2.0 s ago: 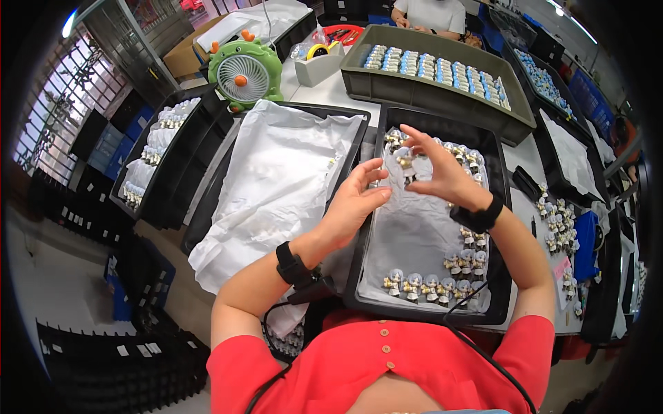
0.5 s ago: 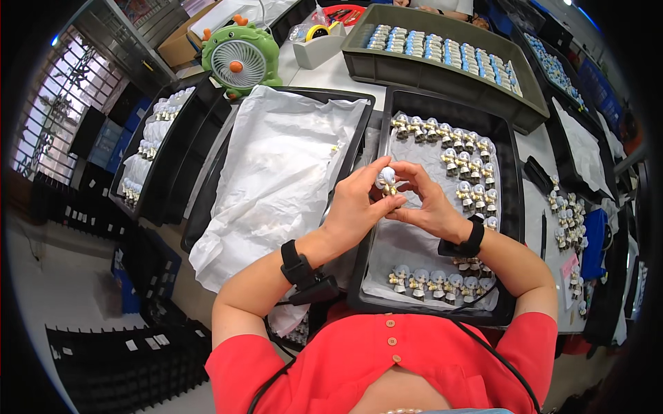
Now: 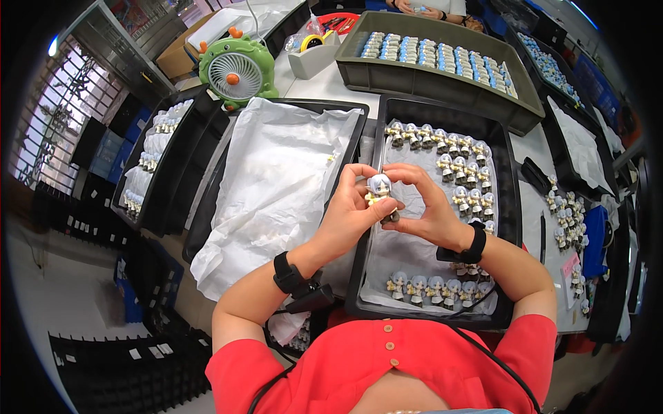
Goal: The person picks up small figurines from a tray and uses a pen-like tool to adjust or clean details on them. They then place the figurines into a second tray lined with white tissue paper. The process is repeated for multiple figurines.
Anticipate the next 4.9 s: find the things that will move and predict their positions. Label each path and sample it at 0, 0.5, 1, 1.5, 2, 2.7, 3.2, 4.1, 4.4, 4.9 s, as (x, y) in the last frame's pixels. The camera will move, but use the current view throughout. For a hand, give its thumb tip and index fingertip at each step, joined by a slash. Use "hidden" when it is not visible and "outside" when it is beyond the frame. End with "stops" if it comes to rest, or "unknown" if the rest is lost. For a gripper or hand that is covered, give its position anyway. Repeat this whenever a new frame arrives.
white and gold figurine: (381, 197) (385, 198) (387, 190) (381, 189) (314, 134) (323, 158) stops
white and gold figurine: (445, 166) (445, 166) (445, 166) (445, 166) (445, 166) (445, 166) (443, 142) (393, 173) stops
left hand: (392, 197)/(379, 173) (378, 183)/(397, 171) (372, 175)/(397, 167) (383, 182)/(400, 167) (347, 129)/(340, 118) (329, 160)/(320, 151) (325, 144)/(316, 135) (403, 191)/(388, 153) (398, 194)/(388, 165) (397, 193)/(388, 165)
right hand: (388, 225)/(389, 176) (389, 225)/(392, 175) (391, 223)/(395, 161) (398, 220)/(393, 164) (411, 205)/(403, 171) (410, 194)/(406, 180) (445, 141)/(442, 135) (402, 199)/(398, 140) (401, 205)/(403, 140) (397, 209)/(413, 133)

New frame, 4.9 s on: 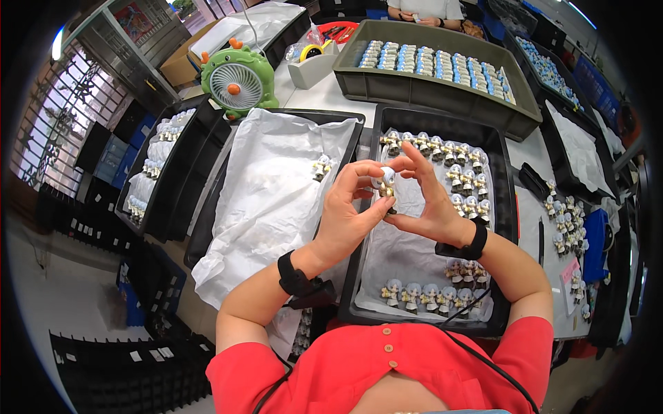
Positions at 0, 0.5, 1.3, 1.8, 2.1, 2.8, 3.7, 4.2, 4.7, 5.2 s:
white and gold figurine: (386, 186) (384, 189) (394, 196) (393, 194) (392, 193) (396, 216) (407, 224) (408, 212) (409, 216) (399, 217)
black pen-like craft knife: (541, 241) (541, 241) (541, 241) (541, 241) (541, 241) (541, 241) (551, 184) (455, 175) (448, 193) (448, 207)
left hand: (389, 202)/(380, 175) (392, 201)/(381, 173) (401, 213)/(393, 179) (394, 205)/(391, 179) (384, 198)/(388, 180) (388, 214)/(401, 201) (399, 222)/(414, 211) (403, 218)/(416, 202) (396, 198)/(417, 203) (388, 194)/(408, 204)
right hand: (390, 218)/(403, 143) (388, 220)/(401, 148) (384, 228)/(403, 155) (389, 227)/(407, 139) (388, 226)/(399, 147) (555, 170)/(551, 159) (555, 182)/(535, 159) (459, 170)/(437, 160) (440, 202)/(434, 188) (428, 214)/(425, 200)

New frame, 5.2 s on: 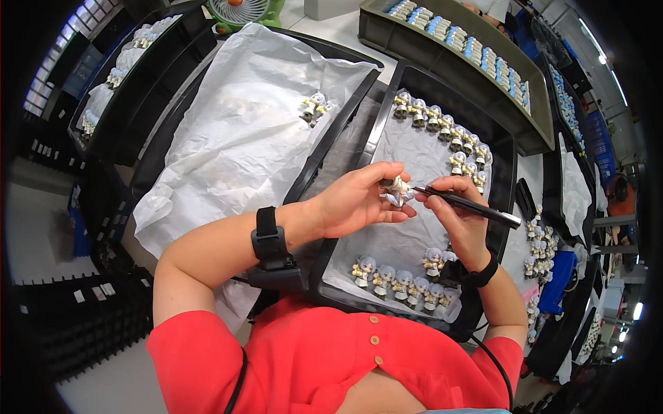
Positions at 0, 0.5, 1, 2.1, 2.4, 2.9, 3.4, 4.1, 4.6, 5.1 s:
white and gold figurine: (397, 191) (398, 194) (398, 199) (395, 210) (396, 206) (396, 208) (393, 210) stops
black pen-like craft knife: (468, 205) (462, 188) (456, 186) (446, 183) (450, 184) (450, 184) (444, 183) stops
left hand: (394, 162)/(412, 180) (402, 164)/(414, 185) (403, 167)/(410, 188) (407, 183)/(413, 197) (405, 178)/(415, 192) (414, 170)/(419, 194) (413, 178)/(426, 184) stops
right hand: (433, 200)/(434, 183) (429, 186)/(429, 177) (424, 184)/(423, 181) (424, 190)/(419, 190) (426, 188)/(422, 184) (422, 187)/(417, 185) (420, 187)/(412, 187) stops

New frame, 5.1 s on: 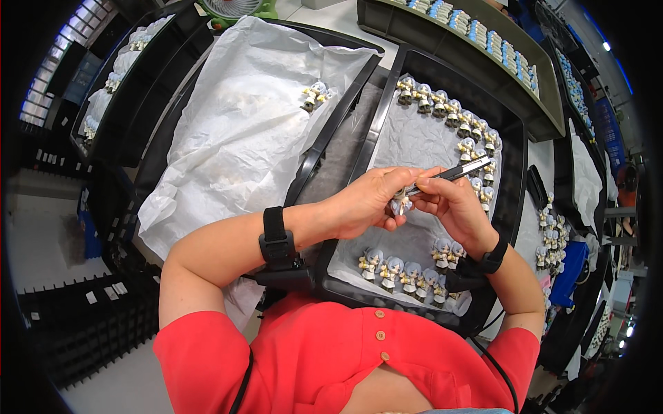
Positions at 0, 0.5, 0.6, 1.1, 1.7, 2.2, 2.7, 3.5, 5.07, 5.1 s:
white and gold figurine: (400, 203) (400, 203) (399, 204) (399, 204) (399, 206) (398, 190) (401, 182) (402, 188) (402, 196) (402, 196)
black pen-like craft knife: (451, 174) (448, 175) (447, 175) (448, 175) (446, 175) (472, 164) (471, 179) (462, 176) (455, 171) (456, 170)
left hand: (419, 167)/(435, 175) (419, 167)/(435, 177) (420, 168)/(435, 177) (419, 167)/(434, 176) (419, 170)/(431, 182) (402, 153)/(421, 165) (399, 145)/(420, 165) (407, 153)/(422, 173) (413, 163)/(430, 175) (412, 164)/(429, 174)
right hand: (426, 178)/(418, 179) (425, 179)/(414, 179) (426, 179)/(414, 180) (425, 179)/(417, 181) (424, 180)/(417, 183) (456, 160)/(444, 157) (440, 170)/(435, 164) (432, 172)/(427, 168) (430, 173)/(423, 173) (431, 172)/(424, 172)

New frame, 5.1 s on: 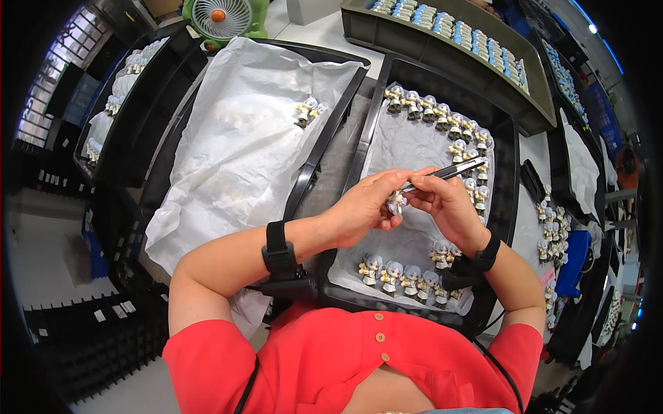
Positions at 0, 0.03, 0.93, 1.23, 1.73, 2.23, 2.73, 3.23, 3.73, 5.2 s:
white and gold figurine: (396, 202) (395, 201) (399, 186) (401, 192) (523, 164) (537, 215) (546, 218) (538, 225) (536, 222) hidden
white and gold figurine: hidden hidden hidden hidden (452, 184) (452, 184) (452, 184) (452, 184) (452, 184) (408, 170)
black pen-like craft knife: (445, 173) (447, 173) (471, 179) (446, 218) (546, 215) (552, 234) (563, 240) (540, 236) (550, 223) (525, 228)
left hand: (403, 169)/(422, 180) (402, 170)/(421, 179) (392, 167)/(402, 146) (399, 176)/(405, 144) (390, 166)/(401, 149) (388, 162)/(404, 161) (390, 164)/(409, 168) (396, 172)/(410, 173) (403, 183)/(413, 181) (405, 179)/(406, 141)
right hand: (422, 177)/(415, 178) (422, 176)/(416, 177) (431, 190)/(426, 175) (409, 215)/(407, 178) (523, 184)/(535, 166) (535, 219)/(532, 220) (551, 219)/(544, 224) (537, 235)/(542, 223) (531, 235)/(534, 240) (409, 193)/(415, 149)

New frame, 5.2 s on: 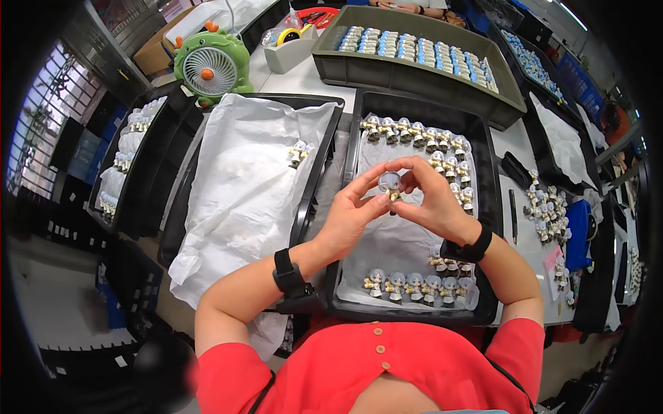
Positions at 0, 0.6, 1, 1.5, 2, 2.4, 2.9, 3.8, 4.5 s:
white and gold figurine: (391, 188) (386, 199) (387, 195) (382, 202) (380, 201) (374, 193) (370, 181) (280, 149) (283, 133)
left hand: (387, 196)/(383, 163) (385, 199)/(378, 171) (374, 188)/(381, 176) (368, 178)/(398, 180) (365, 175)/(397, 179) (352, 174)/(383, 175) (372, 185)/(368, 163) (282, 152)/(276, 144) (296, 131)/(292, 118)
right hand: (393, 207)/(390, 169) (389, 224)/(386, 174) (388, 223)/(396, 165) (380, 232)/(388, 163) (381, 232)/(382, 174) (384, 221)/(392, 182) (387, 208)/(398, 192) (399, 187)/(397, 178) (443, 174)/(443, 158)

